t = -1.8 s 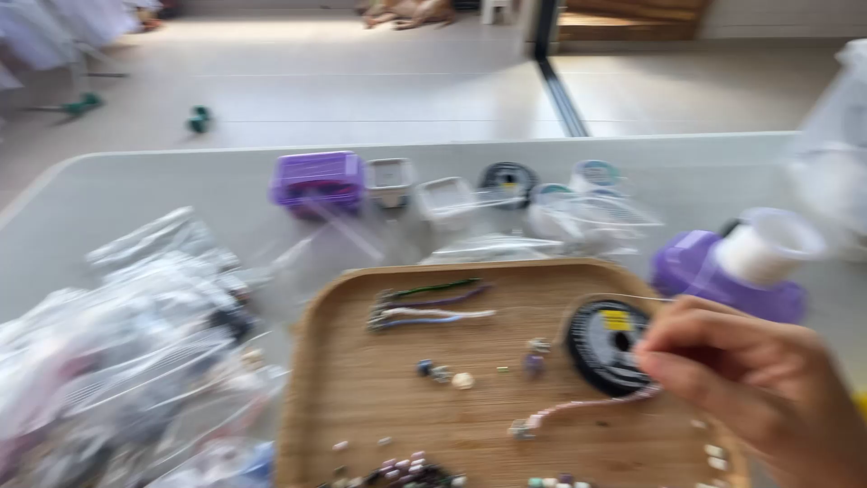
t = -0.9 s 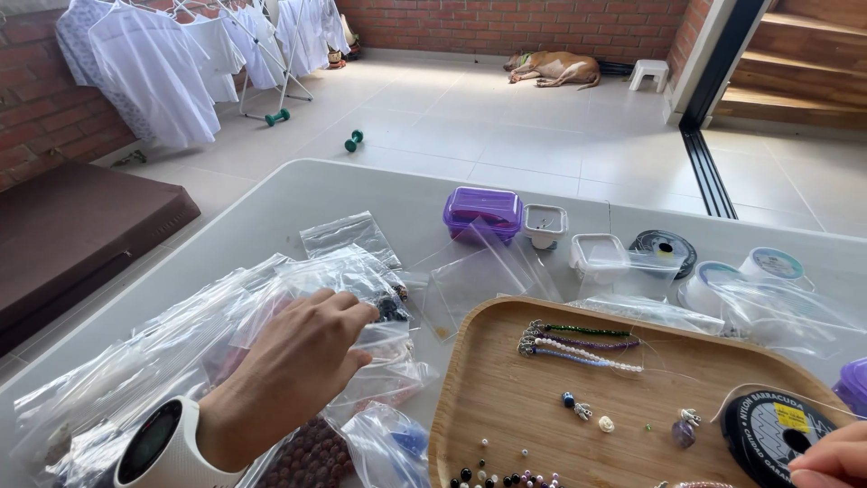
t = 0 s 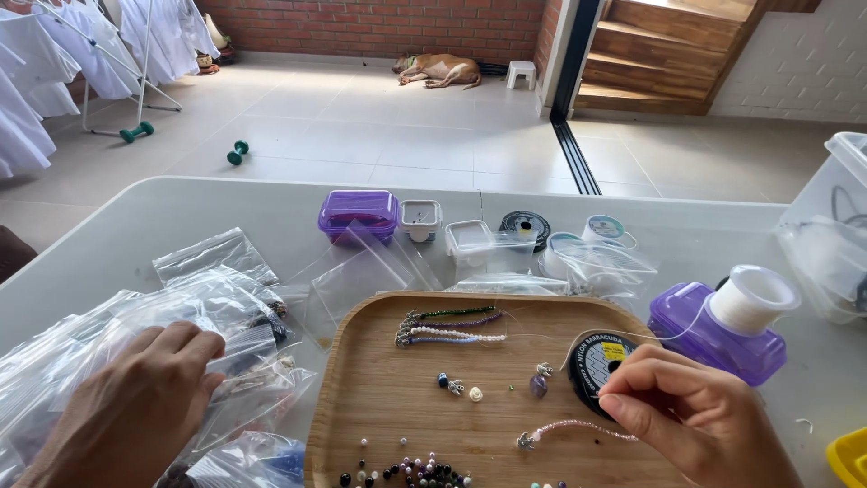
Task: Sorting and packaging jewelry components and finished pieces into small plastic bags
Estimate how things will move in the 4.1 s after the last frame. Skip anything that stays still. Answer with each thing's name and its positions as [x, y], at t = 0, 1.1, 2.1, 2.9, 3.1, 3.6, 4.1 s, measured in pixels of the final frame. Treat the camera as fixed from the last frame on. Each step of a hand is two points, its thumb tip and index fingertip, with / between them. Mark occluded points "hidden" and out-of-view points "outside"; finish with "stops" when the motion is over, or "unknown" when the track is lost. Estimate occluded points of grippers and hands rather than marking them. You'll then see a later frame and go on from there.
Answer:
pink beaded strand with silver charm on clear thread: [576, 424] [560, 425] [561, 426] [556, 424] stops
small clear zip bag of pale pink beads: [264, 397] [277, 392] [287, 387] [288, 379] [295, 377] [299, 370] [294, 377]
left hand: [222, 386]/[212, 371] [218, 415]/[251, 426] [271, 417]/[326, 407] [306, 404]/[338, 394] [300, 396]/[322, 360] [255, 391]/[271, 404] [252, 378]/[262, 402]
right hand: [609, 404]/[606, 411] [587, 416]/[584, 420] [582, 416]/[586, 426] [574, 411]/[582, 422] stops

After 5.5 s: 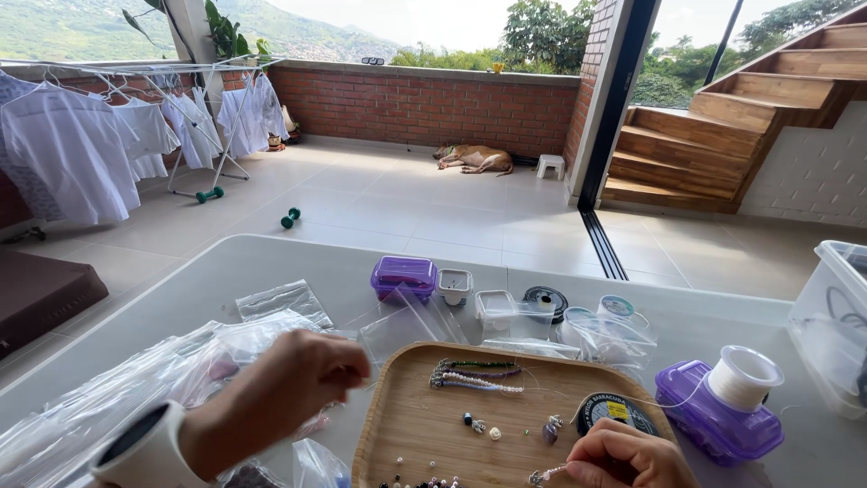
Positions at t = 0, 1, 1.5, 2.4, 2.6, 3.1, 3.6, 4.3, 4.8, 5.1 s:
pink beaded strand with silver charm on clear thread: [553, 472] [542, 483] outside outside outside outside [539, 483] outside outside outside
left hand: [354, 383]/[358, 394] [460, 440]/[474, 391] [480, 434]/[485, 401] [483, 440]/[486, 405] [484, 441]/[486, 406] [490, 450]/[489, 444] [488, 455]/[488, 443] [481, 434]/[495, 443] [488, 445]/[494, 455] [491, 449]/[502, 454]
right hand: [565, 468]/[572, 474] [492, 426]/[492, 439] [500, 441]/[496, 455] [500, 441]/[503, 458] [497, 444]/[500, 455] [496, 440]/[501, 448] [503, 443]/[503, 451] stops

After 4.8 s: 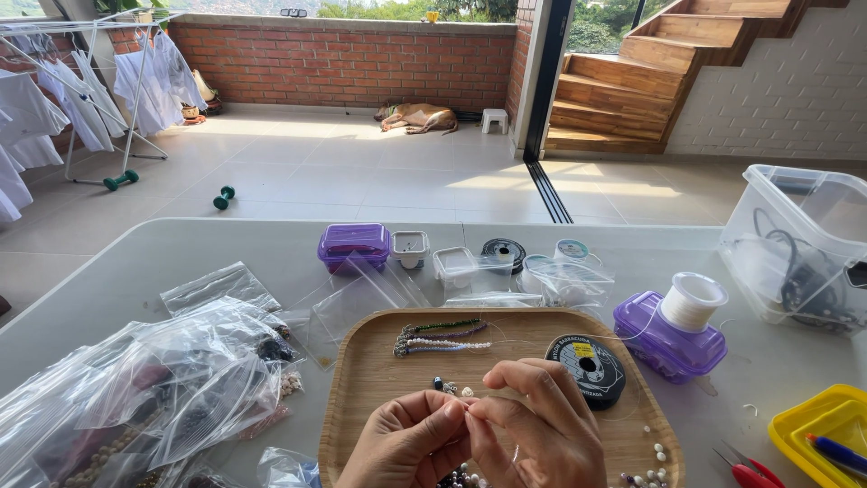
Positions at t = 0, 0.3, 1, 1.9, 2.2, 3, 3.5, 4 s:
right hand: [472, 401]/[473, 407] [474, 400]/[475, 408] [476, 403]/[485, 416] [475, 405]/[482, 411] [466, 412]/[476, 415] [481, 412]/[481, 414] [475, 416]/[479, 420] [478, 413]/[481, 423]

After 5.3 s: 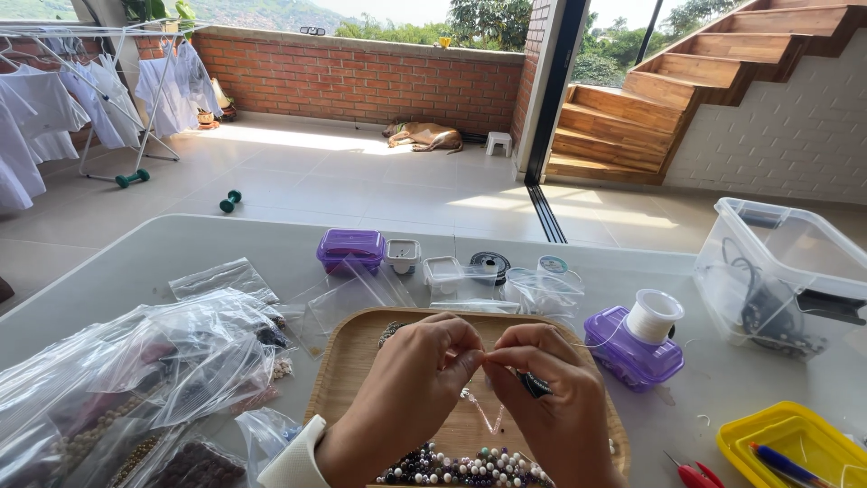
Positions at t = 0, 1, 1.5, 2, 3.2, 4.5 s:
left hand: [481, 355]/[478, 369] [487, 346]/[481, 350] [417, 381]/[416, 382] [416, 383]/[410, 392] [424, 385]/[417, 387] [466, 381]/[473, 380]
right hand: [488, 363]/[483, 364] [498, 358]/[490, 349] [490, 364]/[484, 361] [487, 370]/[481, 367] [469, 385]/[467, 387] [481, 390]/[481, 394]

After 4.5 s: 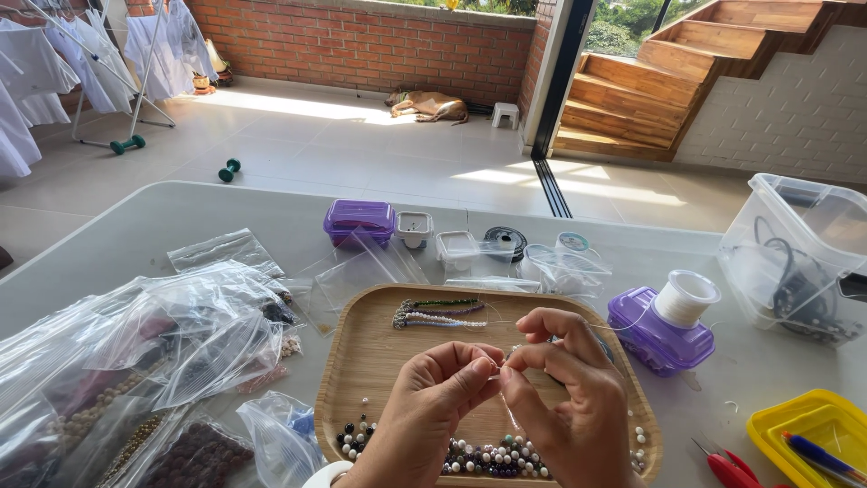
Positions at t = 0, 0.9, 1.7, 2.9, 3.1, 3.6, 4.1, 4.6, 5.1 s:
left hand: [490, 362]/[496, 361] [492, 365]/[490, 375] [483, 358]/[479, 368] [387, 380]/[392, 377] [343, 337]/[350, 321] [187, 359]/[193, 343] [251, 364]/[253, 379] [257, 359]/[240, 379] [251, 364]/[246, 372]
right hand: [509, 372]/[508, 377] [500, 367]/[497, 364] [495, 376]/[496, 376] [496, 373]/[491, 366] [511, 364]/[504, 364] [505, 368]/[498, 360] [497, 374]/[491, 363] stops

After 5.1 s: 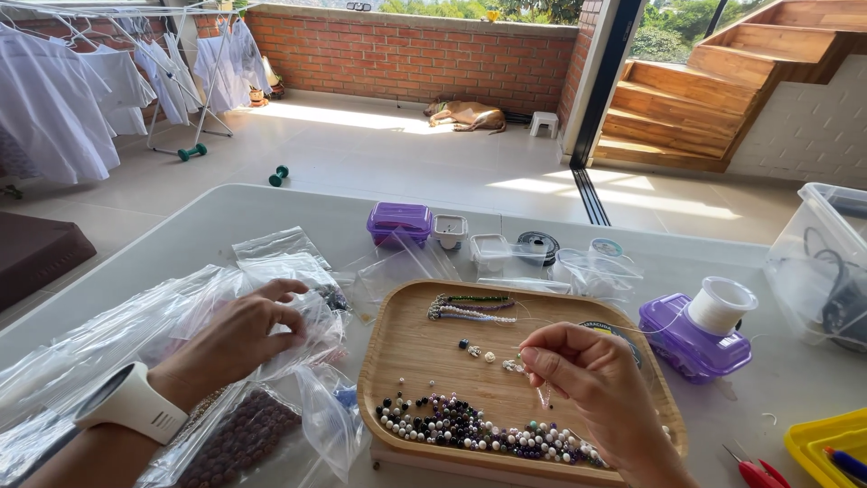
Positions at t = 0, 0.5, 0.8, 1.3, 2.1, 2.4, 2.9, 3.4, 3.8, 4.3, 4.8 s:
left hand: [304, 342]/[300, 349] [279, 320]/[265, 331] [414, 351]/[414, 375] [418, 370]/[419, 364] [435, 348]/[433, 351] [480, 355]/[482, 355] [489, 368]/[502, 368] stops
right hand: [524, 358]/[522, 355] [523, 362]/[519, 356] [514, 369]/[510, 363] [507, 368]/[507, 369] [508, 363]/[511, 373] [508, 371]/[507, 379] [510, 372]/[511, 384] stops

